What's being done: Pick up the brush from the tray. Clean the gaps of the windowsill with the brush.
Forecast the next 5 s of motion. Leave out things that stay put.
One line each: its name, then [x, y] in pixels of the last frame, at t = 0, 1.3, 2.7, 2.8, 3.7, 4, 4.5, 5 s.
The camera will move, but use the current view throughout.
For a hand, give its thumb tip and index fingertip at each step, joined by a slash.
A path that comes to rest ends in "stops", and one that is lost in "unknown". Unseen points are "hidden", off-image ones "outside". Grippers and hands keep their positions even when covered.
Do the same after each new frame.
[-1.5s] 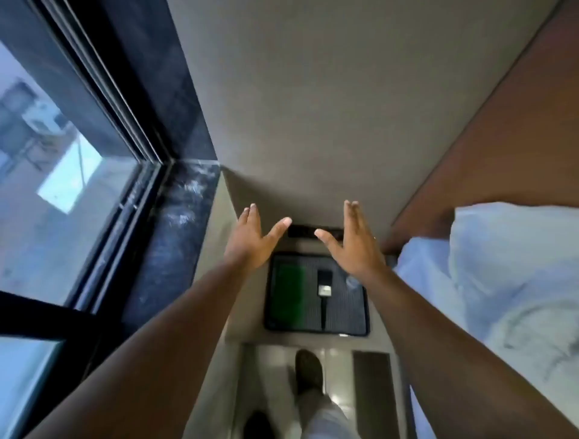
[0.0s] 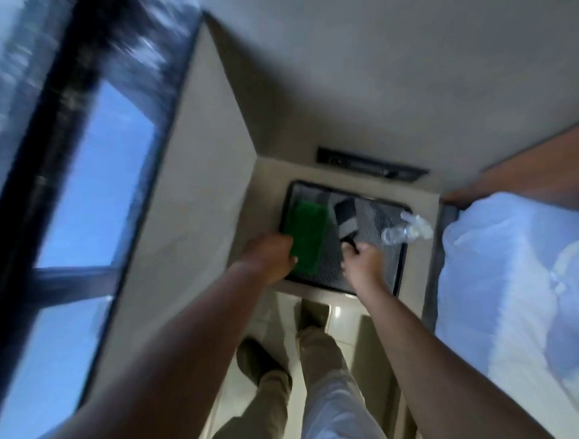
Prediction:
black-handled paintbrush: [348, 229] outside outside outside outside outside outside outside
left hand: [295, 256]/[285, 249] [89, 293]/[47, 226] [91, 305]/[72, 241] [89, 304]/[72, 240] [87, 304]/[69, 242] [85, 305]/[71, 242] [87, 307]/[64, 242] [88, 306]/[65, 242]
right hand: [343, 244]/[343, 258] outside outside outside outside outside outside outside

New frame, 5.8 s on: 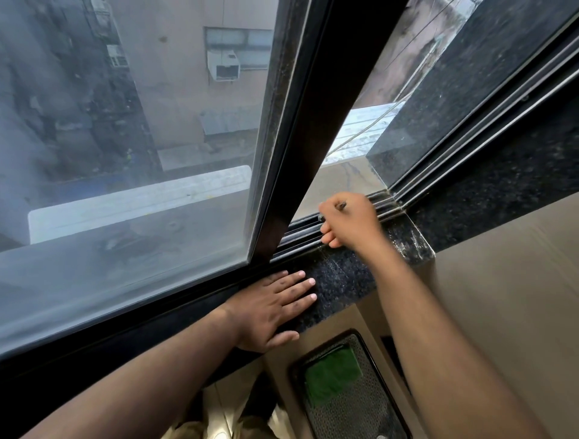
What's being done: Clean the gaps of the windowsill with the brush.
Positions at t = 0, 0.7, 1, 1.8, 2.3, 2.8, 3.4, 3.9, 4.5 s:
black-handled paintbrush: [326, 215] [366, 197] [325, 221] [397, 186] [351, 190] [380, 209] [376, 215] [362, 212] [305, 241]
right hand: [326, 204]/[322, 217] [367, 155]/[373, 179] [335, 183]/[338, 206] [384, 169]/[388, 190] [358, 160]/[354, 184] [383, 185]/[378, 204] [376, 197]/[372, 213] [374, 182]/[362, 201] [302, 216]/[302, 236]

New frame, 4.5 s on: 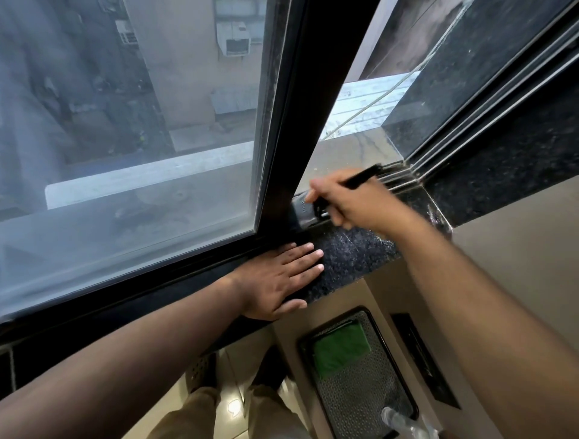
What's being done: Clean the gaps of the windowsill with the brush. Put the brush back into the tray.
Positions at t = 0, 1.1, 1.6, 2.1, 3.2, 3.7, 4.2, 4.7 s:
black-handled paintbrush: [314, 209] [336, 183] [387, 175] [425, 178] [274, 286] [236, 293] [235, 296] [214, 299]
left hand: [307, 299]/[320, 262] [307, 298]/[321, 261] [307, 299]/[320, 261] [311, 296]/[318, 261] [278, 269]/[283, 261] [228, 281]/[238, 270] [232, 284]/[230, 286] [338, 349]/[338, 348]
right hand: [311, 182]/[311, 204] [330, 157]/[332, 180] [376, 164]/[380, 180] [423, 172]/[425, 197] [269, 293]/[262, 307] [232, 303]/[228, 319] [240, 308]/[237, 326] [378, 403]/[373, 405]

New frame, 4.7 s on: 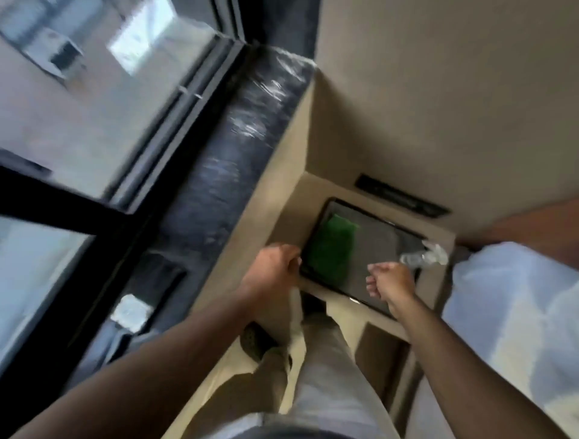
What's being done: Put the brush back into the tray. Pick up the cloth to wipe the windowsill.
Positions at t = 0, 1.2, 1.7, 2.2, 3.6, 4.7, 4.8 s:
green cloth: [331, 249] [330, 177] [273, 83] [288, 83] [238, 173] [280, 101] [269, 120]
left hand: [294, 260]/[298, 258] [314, 172]/[315, 171] [256, 108]/[251, 101] [247, 213]/[206, 200] [217, 231]/[190, 203] stops
right hand: [370, 268]/[369, 272] [346, 165]/[347, 161] [279, 78]/[302, 40] [264, 73]/[267, 58] [190, 156]/[205, 152] [244, 97]/[248, 73] [231, 116]/[238, 91]

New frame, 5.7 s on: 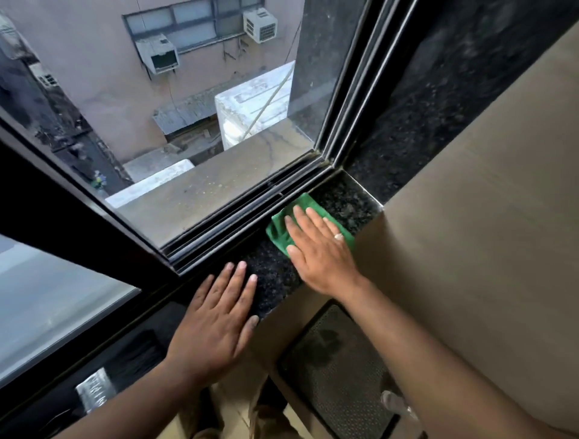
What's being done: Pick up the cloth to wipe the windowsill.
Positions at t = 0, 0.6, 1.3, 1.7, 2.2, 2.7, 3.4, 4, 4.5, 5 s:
green cloth: [308, 235] [330, 224] [318, 233] [350, 208] [336, 224] [330, 226] [323, 236] [303, 254] [301, 241] [290, 245]
left hand: [254, 316]/[250, 279] [256, 317]/[249, 280] [255, 317]/[248, 278] [255, 317]/[248, 278] [256, 317]/[250, 278] [258, 316]/[251, 279] [258, 312]/[252, 276] [259, 314]/[252, 277] [257, 311]/[243, 270] [331, 259]/[316, 219]
right hand: [291, 245]/[290, 217] [304, 221]/[332, 205] [305, 231]/[312, 205] [334, 201]/[366, 192] [318, 219]/[340, 198] [314, 220]/[332, 197] [311, 246]/[315, 217] [282, 262]/[295, 230] [277, 238]/[298, 210] [333, 201]/[338, 180]

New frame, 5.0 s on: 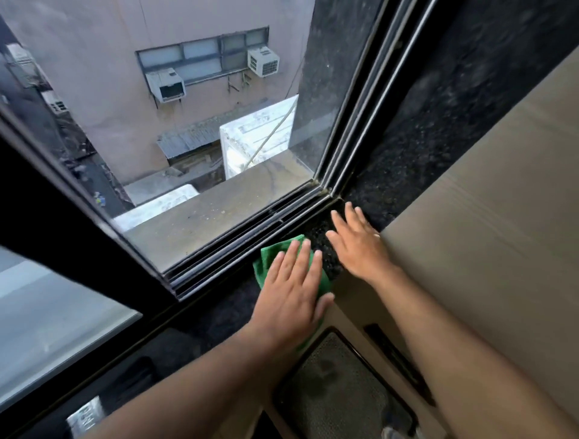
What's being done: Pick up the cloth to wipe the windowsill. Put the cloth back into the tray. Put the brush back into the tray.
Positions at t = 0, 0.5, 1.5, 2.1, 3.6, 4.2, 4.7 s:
black-handled paintbrush: [86, 417] [86, 417] [86, 417] [86, 417] [86, 417] [108, 416] outside
green cloth: [289, 276] [223, 351] [240, 332] [289, 294] [322, 402] outside outside
left hand: [329, 291]/[314, 251] [263, 356]/[260, 312] [279, 335]/[280, 291] [273, 294]/[259, 296] [303, 410]/[297, 386] outside outside
right hand: [330, 233]/[336, 213] [327, 240]/[333, 218] [326, 235]/[331, 215] [299, 283]/[316, 280] [335, 414]/[344, 406] outside outside

